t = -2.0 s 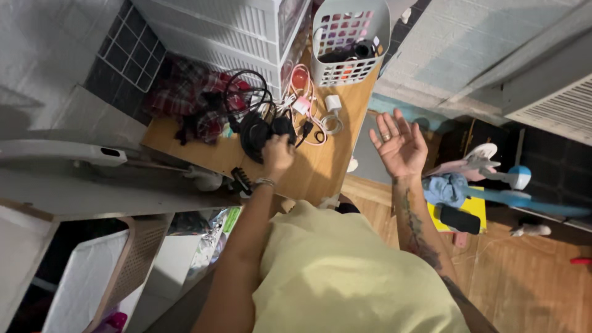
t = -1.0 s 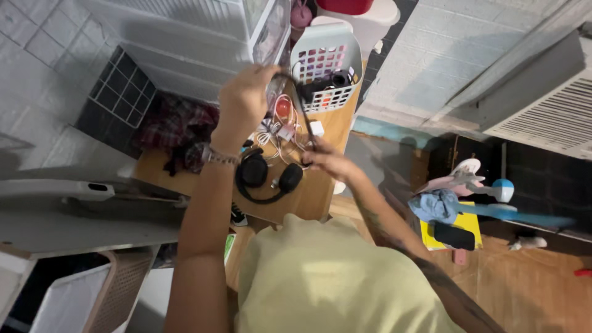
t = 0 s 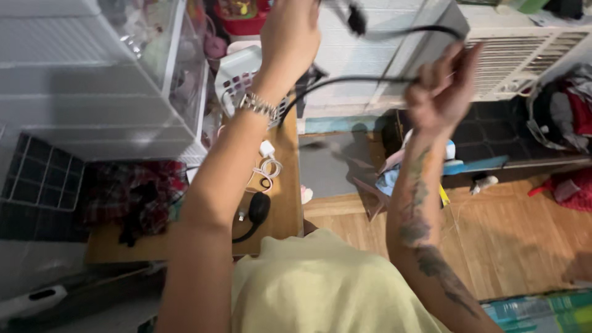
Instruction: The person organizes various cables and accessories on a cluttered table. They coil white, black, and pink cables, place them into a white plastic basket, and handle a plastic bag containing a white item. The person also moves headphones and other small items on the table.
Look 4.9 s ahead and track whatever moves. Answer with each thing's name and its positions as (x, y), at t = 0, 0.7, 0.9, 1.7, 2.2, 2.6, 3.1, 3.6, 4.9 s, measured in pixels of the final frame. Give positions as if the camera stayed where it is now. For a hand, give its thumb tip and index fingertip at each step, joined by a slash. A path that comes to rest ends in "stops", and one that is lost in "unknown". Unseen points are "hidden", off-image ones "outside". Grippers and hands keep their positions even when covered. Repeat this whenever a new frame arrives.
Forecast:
black power cord: (370, 78) (409, 82) (389, 90) (335, 98) (329, 111) (296, 100) (325, 137) (336, 144) (325, 112)
left hand: (312, 13)/(316, 8) (378, 151)/(377, 148) (350, 152)/(352, 155) (324, 102)/(333, 109) (325, 102)/(332, 95) (290, 74)/(295, 81) (332, 120)/(318, 121) (345, 160)/(346, 146) (334, 135)/(320, 118)
right hand: (478, 55)/(456, 57) outside/(463, 10) unknown

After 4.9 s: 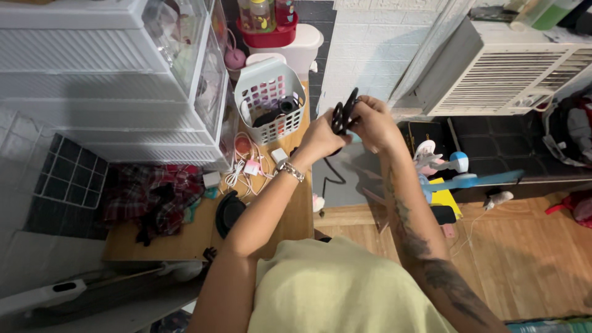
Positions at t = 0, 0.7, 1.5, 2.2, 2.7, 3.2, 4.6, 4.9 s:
black power cord: (343, 116) (310, 68) (345, 108) (285, 74) (267, 71) (317, 124) (332, 129) (332, 131)
left hand: (351, 139)/(338, 121) (329, 74)/(325, 85) (357, 117)/(353, 116) (304, 65)/(297, 65) (290, 62)/(290, 67) (333, 129)/(323, 142) (327, 144)/(323, 118) (323, 158)/(302, 115)
right hand: (355, 101)/(350, 101) (361, 148)/(354, 147) (391, 115)/(391, 105) (287, 174)/(300, 147) (299, 168)/(300, 173) (340, 123)/(343, 132) (319, 132)/(319, 126) (327, 121)/(321, 125)

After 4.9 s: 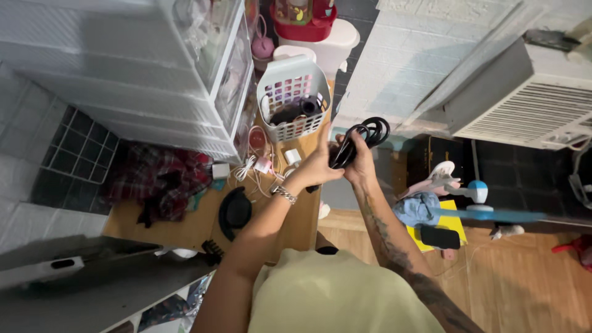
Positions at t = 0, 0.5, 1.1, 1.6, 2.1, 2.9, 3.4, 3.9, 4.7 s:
black power cord: (356, 143) (324, 82) (372, 61) (324, 111) (287, 107) (280, 108) (292, 96) (278, 102) (288, 104)
left hand: (342, 170)/(328, 122) (327, 116)/(319, 104) (300, 110)/(302, 103) (280, 103)/(278, 104) (269, 115)/(272, 103) (267, 112)/(265, 96) (281, 102)/(294, 91) (269, 108)/(271, 100) (279, 113)/(279, 112)
right hand: (353, 132)/(346, 134) (325, 99)/(324, 93) (361, 58)/(360, 60) (319, 94)/(319, 98) (282, 93)/(280, 96) (267, 99)/(266, 101) (269, 97)/(267, 98) (276, 93)/(270, 96) (288, 97)/(287, 99)

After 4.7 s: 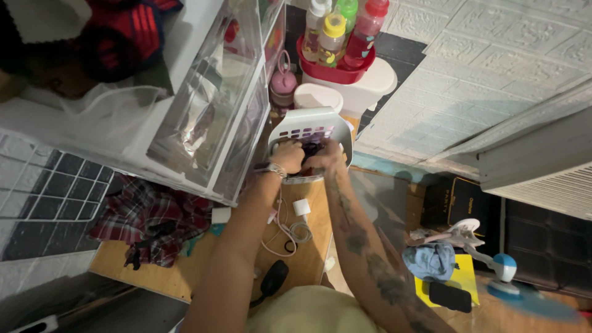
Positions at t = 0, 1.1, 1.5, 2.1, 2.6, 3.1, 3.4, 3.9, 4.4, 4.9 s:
small bundled white cable: (248, 212) (248, 212) (248, 212) (249, 209) (263, 209) (330, 138) (308, 150) stops
pink charger with cable: (273, 218) (273, 218) (273, 218) (273, 218) (273, 218) (273, 218) (273, 218) (277, 217) (313, 301) outside
left hand: (298, 162)/(299, 159) (274, 210)/(283, 201) (278, 232)/(283, 218) (260, 215)/(256, 206) (272, 221)/(267, 213) (319, 145)/(327, 138) (304, 176)/(312, 171) (284, 218)/(284, 204) (306, 289)/(307, 267) (284, 200)/(288, 189)
right hand: (310, 143)/(309, 143) (314, 203)/(311, 192) (343, 230)/(338, 218) (374, 253)/(368, 240) (372, 240)/(366, 229) (379, 227)/(372, 217) (374, 228)/(364, 217) (360, 239)/(347, 227) (329, 245)/(314, 239) (409, 254)/(392, 243)

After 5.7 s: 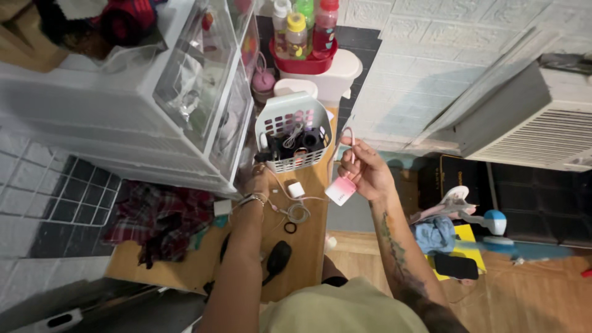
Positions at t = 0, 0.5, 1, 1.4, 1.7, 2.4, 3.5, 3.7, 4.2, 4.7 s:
pink charger with cable: (341, 189) (346, 164) (354, 121) (353, 112) (348, 112) (387, 164) (373, 259) (387, 241) (364, 240) (370, 232)
translucent red bottle cap: (288, 167) (315, 153) outside outside outside hidden hidden hidden hidden hidden
left hand: (263, 174)/(261, 164) (324, 163)/(317, 150) outside outside outside (351, 124)/(357, 112) (350, 187)/(351, 182) (334, 197)/(341, 189) (361, 211)/(365, 208) (355, 192)/(350, 195)
right hand: (359, 148)/(345, 141) (362, 117)/(349, 114) (368, 81)/(356, 79) (364, 81)/(353, 77) (362, 80)/(349, 77) (408, 114)/(379, 108) (389, 188)/(367, 207) (424, 179)/(404, 179) (374, 181)/(349, 193) (402, 169)/(383, 165)

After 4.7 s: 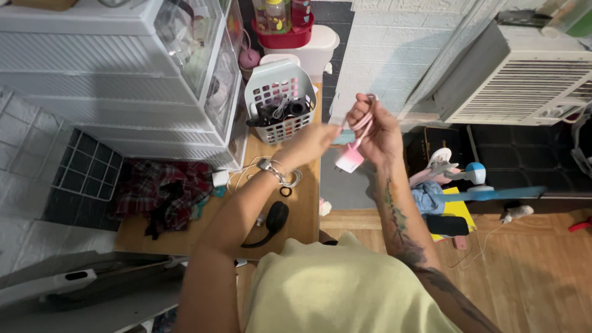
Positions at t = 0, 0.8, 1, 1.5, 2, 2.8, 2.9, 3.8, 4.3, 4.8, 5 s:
pink charger with cable: (351, 157) (341, 153) (345, 157) (349, 173) (341, 154) (330, 171) (330, 169) (324, 165) (327, 165) (322, 165) (322, 166)
left hand: (337, 134)/(334, 140) (319, 141)/(313, 141) (325, 142)/(322, 139) (345, 130)/(350, 128) (336, 154)/(334, 153) (326, 125)/(325, 130) (320, 129)/(327, 137) (311, 141)/(312, 139) (304, 150)/(304, 147) (310, 141)/(306, 133) (311, 143)/(305, 133)
right hand: (375, 102)/(359, 100) (331, 122)/(338, 126) (336, 129)/(340, 137) (361, 128)/(347, 144) (358, 115)/(348, 112) (342, 128)/(332, 144) (344, 127)/(333, 138) (324, 136)/(315, 135) (336, 128)/(328, 130) (328, 130)/(320, 131) (325, 133)/(315, 132)

